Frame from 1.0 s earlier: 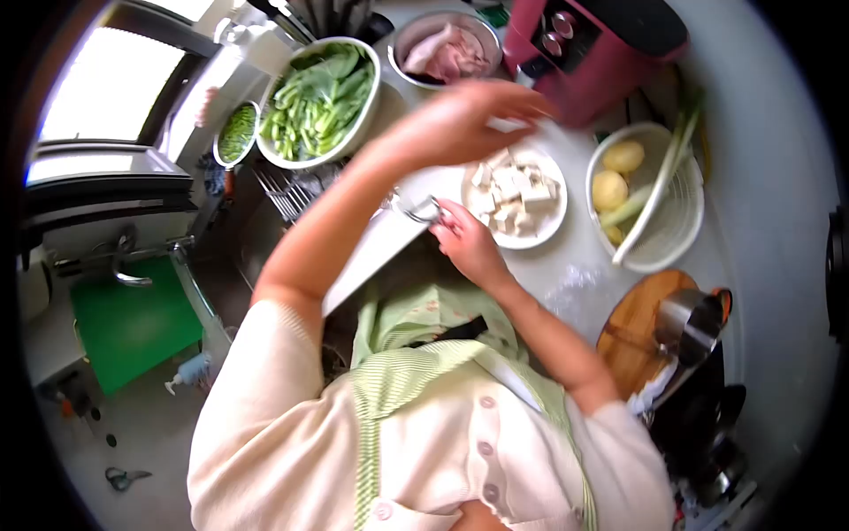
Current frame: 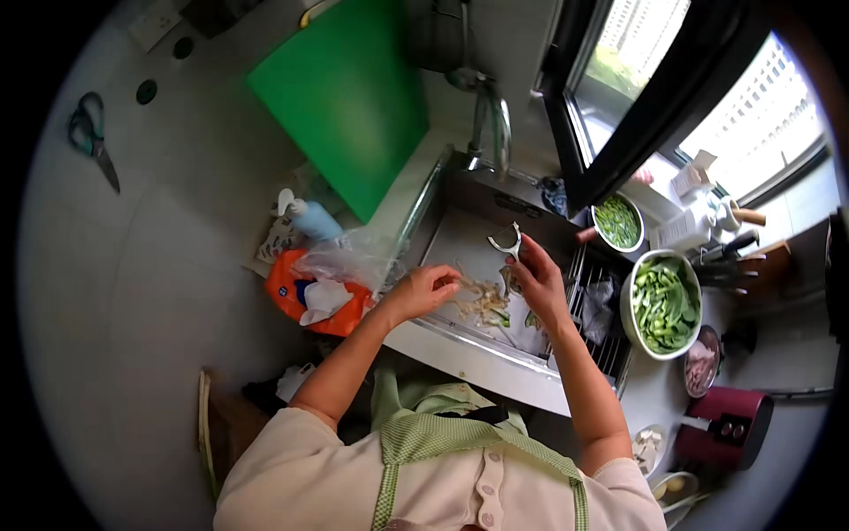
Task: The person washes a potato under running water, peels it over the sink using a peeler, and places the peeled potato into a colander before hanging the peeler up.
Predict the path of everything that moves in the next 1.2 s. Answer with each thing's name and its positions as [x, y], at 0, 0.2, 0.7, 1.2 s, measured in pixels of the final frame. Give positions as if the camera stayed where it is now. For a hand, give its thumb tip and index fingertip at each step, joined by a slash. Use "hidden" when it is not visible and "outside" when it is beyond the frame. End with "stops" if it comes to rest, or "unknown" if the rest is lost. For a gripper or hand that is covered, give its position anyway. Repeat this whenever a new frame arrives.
metal Y-shaped peeler: [509, 255] [484, 211] [471, 51] outside
left hand: [457, 290]/[457, 279] [427, 295]/[427, 286] [415, 281]/[417, 274] [389, 274]/[391, 267]
right hand: [511, 263]/[517, 237] [481, 224]/[484, 206] [466, 58]/[468, 46] outside

